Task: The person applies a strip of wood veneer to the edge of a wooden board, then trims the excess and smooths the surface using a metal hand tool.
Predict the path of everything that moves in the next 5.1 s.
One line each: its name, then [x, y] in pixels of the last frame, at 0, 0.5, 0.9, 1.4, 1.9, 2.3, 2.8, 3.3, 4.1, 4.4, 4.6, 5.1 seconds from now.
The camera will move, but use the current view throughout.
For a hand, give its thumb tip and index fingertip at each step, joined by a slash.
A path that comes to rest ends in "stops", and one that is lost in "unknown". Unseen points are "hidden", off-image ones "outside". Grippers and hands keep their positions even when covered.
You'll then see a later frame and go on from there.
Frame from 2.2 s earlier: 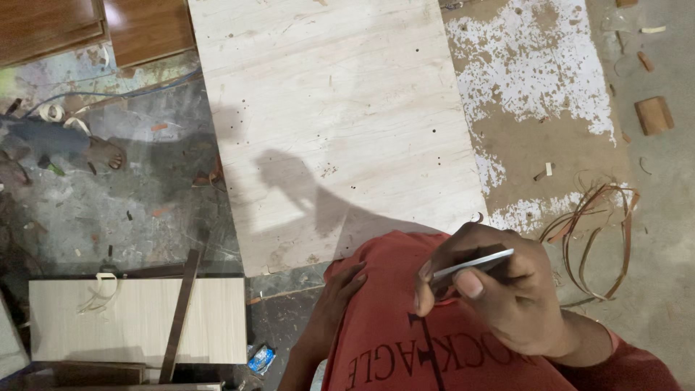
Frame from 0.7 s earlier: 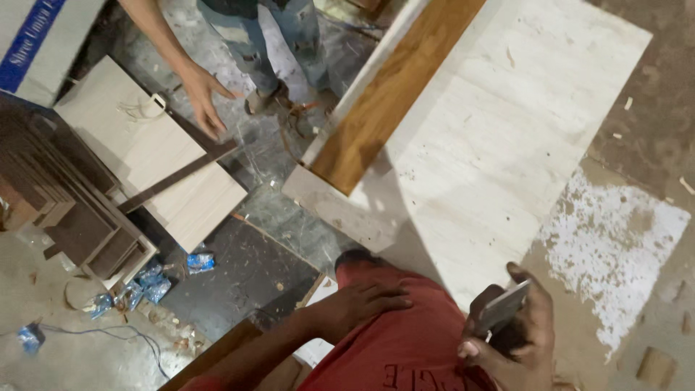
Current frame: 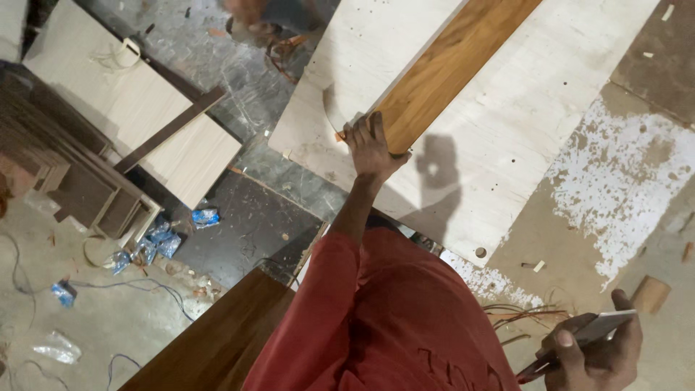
flat metal plane blade with red end: [581, 339] [505, 257] [447, 229] [474, 169] [510, 114] [569, 25] outside outside outside outside outside outside
long brown wood-grain board: [456, 60] [483, 102] [475, 119] [502, 69] stops
curved veneer strip end with orange tape: [328, 114] [370, 167] [379, 163] [381, 168] stops
left hand: [408, 159]/[377, 112] [449, 190]/[430, 141] [465, 149]/[443, 119] [451, 149]/[449, 124] [445, 166]/[443, 136] [440, 161]/[444, 136] [436, 161]/[450, 137] [447, 127]/[442, 111] outside outside outside [509, 68]/[514, 102]
right hand: [561, 327]/[612, 305] [490, 242]/[545, 226] [438, 229]/[468, 206] [465, 163]/[494, 147] [499, 101]/[529, 88] [563, 2]/[574, 1] outside outside outside outside outside outside

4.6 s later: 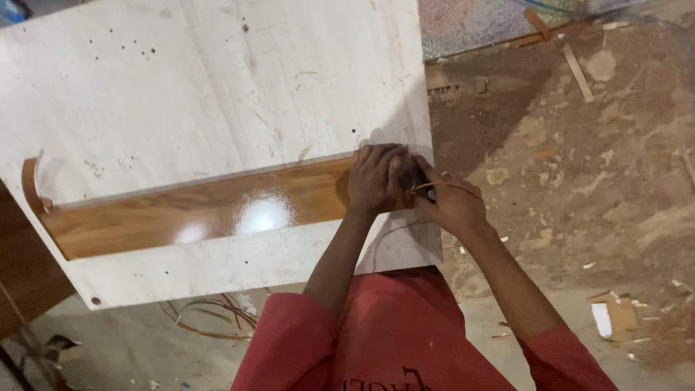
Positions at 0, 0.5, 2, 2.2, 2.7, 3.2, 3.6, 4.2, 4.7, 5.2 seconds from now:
flat metal plane blade with red end: [424, 185] [421, 167] [210, 194] [222, 192] [93, 202] [69, 202] [61, 202] [94, 252] outside [253, 315]
long thin veneer shaving: hidden hidden [175, 281] [175, 281] [175, 281] [175, 281] [175, 281] [175, 281] outside outside
left hand: [396, 155]/[401, 146] [219, 213]/[199, 238] [199, 227]/[190, 243] [85, 234]/[57, 247] [59, 218]/[33, 213] [40, 223]/[32, 215] [39, 225]/[28, 218] [23, 256]/[17, 236] [209, 360]/[232, 337] outside
right hand: [411, 199]/[418, 154] [410, 184]/[410, 140] [211, 212]/[186, 179] [220, 212]/[205, 174] [99, 221]/[80, 192] [70, 210]/[61, 192] [64, 211]/[54, 193] [83, 275]/[81, 237] [71, 369]/outside [203, 314]/[221, 292]

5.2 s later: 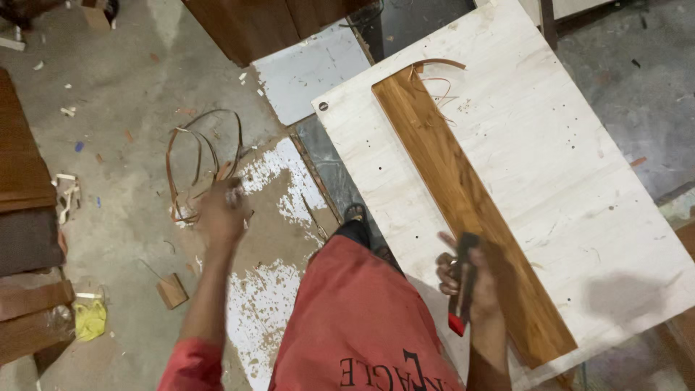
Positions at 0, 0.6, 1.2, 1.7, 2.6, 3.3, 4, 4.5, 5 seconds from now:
flat metal plane blade with red end: [464, 282] [479, 144] [439, 77] [424, 57] [416, 47] [421, 57] [424, 54] [419, 48] [408, 38]
left hand: [237, 201]/[233, 188] [413, 75]/[414, 50] [409, 69]/[410, 49] [412, 73]/[409, 66] [409, 68]/[402, 56] [410, 73]/[405, 62] [414, 93]/[411, 93] [414, 93]/[411, 84] [411, 77]/[406, 68]
right hand: [472, 247]/[440, 239] [473, 160]/[475, 143] [452, 82]/[447, 70] [448, 58]/[430, 51] [433, 45]/[421, 43] [444, 64]/[426, 47] [426, 56]/[422, 52] [422, 50]/[420, 47] [417, 42]/[412, 33]

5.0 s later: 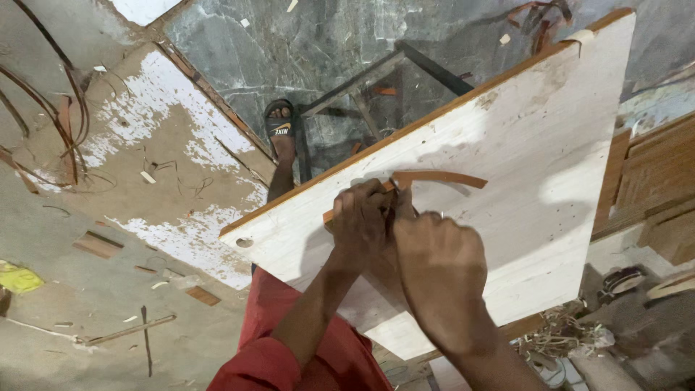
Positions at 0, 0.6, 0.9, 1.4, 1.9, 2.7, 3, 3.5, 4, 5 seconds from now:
flat metal plane blade with red end: [396, 193] [476, 292] [453, 275] [435, 248] [433, 251] [430, 254] [426, 253] [423, 248] [436, 247] [444, 274]
curved veneer strip end with orange tape: [439, 176] [439, 176] [440, 182] [300, 44] [352, 134] hidden hidden hidden hidden hidden
thin curled veneer shaving: [436, 242] [436, 242] [436, 242] [436, 242] [436, 242] [436, 242] [436, 242] [436, 242] [433, 252] outside
left hand: [389, 201]/[384, 192] [402, 201]/[389, 179] [417, 186]/[415, 168] [298, 95]/[297, 58] [322, 135]/[333, 88] [399, 210]/[400, 180] [393, 212]/[388, 181] [394, 219]/[384, 181] [398, 214]/[384, 188] outside
right hand: [413, 232]/[405, 181] [472, 314]/[495, 288] [441, 270]/[453, 276] [422, 238]/[447, 254] [420, 249]/[445, 257] [418, 250]/[442, 259] [418, 249]/[441, 258] [413, 250]/[436, 255] [416, 245]/[445, 254] [421, 268]/[462, 279]

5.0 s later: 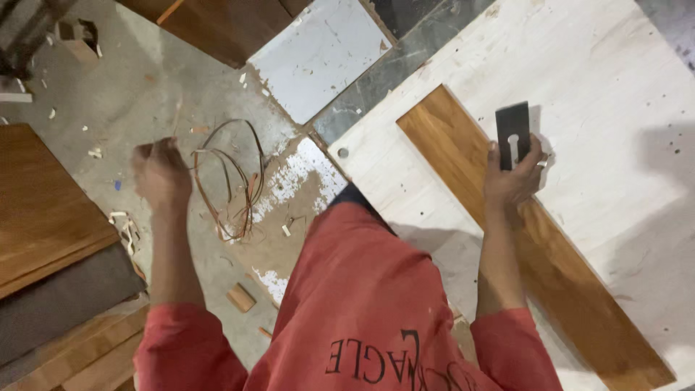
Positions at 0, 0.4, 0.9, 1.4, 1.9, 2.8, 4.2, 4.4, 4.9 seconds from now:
flat metal plane blade with red end: [514, 143] [428, 199] [367, 224] [388, 186] [313, 162] [411, 87] [401, 80] [392, 78] [373, 92]
long brown wood-grain board: [527, 239] [527, 239] [505, 220] [476, 217] [443, 199] [434, 228] stops
left hand: [175, 148]/[170, 139] [305, 106]/[304, 95] [426, 86]/[445, 80] [407, 89]/[412, 91] [401, 122]/[404, 125] [334, 134]/[339, 149] [330, 145]/[335, 149] [331, 148]/[337, 147] [329, 154]/[340, 153]
right hand: [491, 149]/[532, 138] [413, 197]/[432, 198] [363, 205]/[390, 220] [398, 183]/[401, 183] [315, 177]/[320, 178] [403, 102]/[367, 91] [393, 99]/[358, 96] [390, 99]/[355, 103] [378, 108]/[345, 126]

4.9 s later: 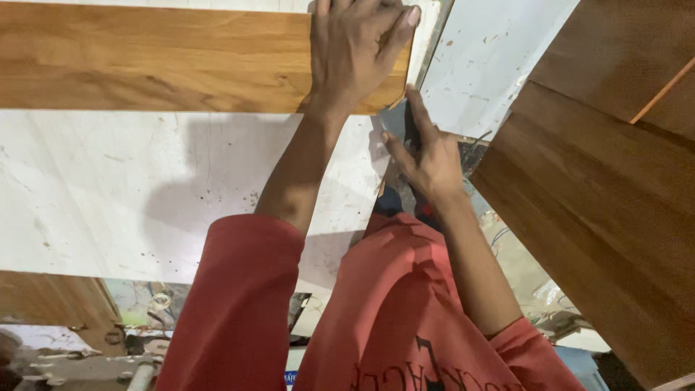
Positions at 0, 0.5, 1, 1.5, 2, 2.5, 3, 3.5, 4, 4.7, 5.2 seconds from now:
flat metal plane blade with red end: [404, 152] [411, 116] [426, 94] [435, 60] [423, 38] [429, 40] outside outside outside [373, 33] outside
long brown wood-grain board: [168, 60] [168, 60] [168, 60] [168, 60] [168, 60] [168, 60] [234, 94] [208, 82] [208, 77] [231, 44] [113, 20]
left hand: [417, 24]/[398, 33] [405, 25]/[398, 37] outside outside outside [350, 0]/outside [290, 15]/[242, 19] [327, 20]/[252, 106] [271, 97]/[271, 103] [290, 107]/[262, 117] [277, 93]/[260, 116]
right hand: [385, 136]/[414, 81] [388, 112]/[418, 51] [398, 84]/[416, 28] [415, 74]/[418, 14] [414, 57]/outside [431, 59]/[388, 15] outside outside outside [373, 58]/[327, 9] outside

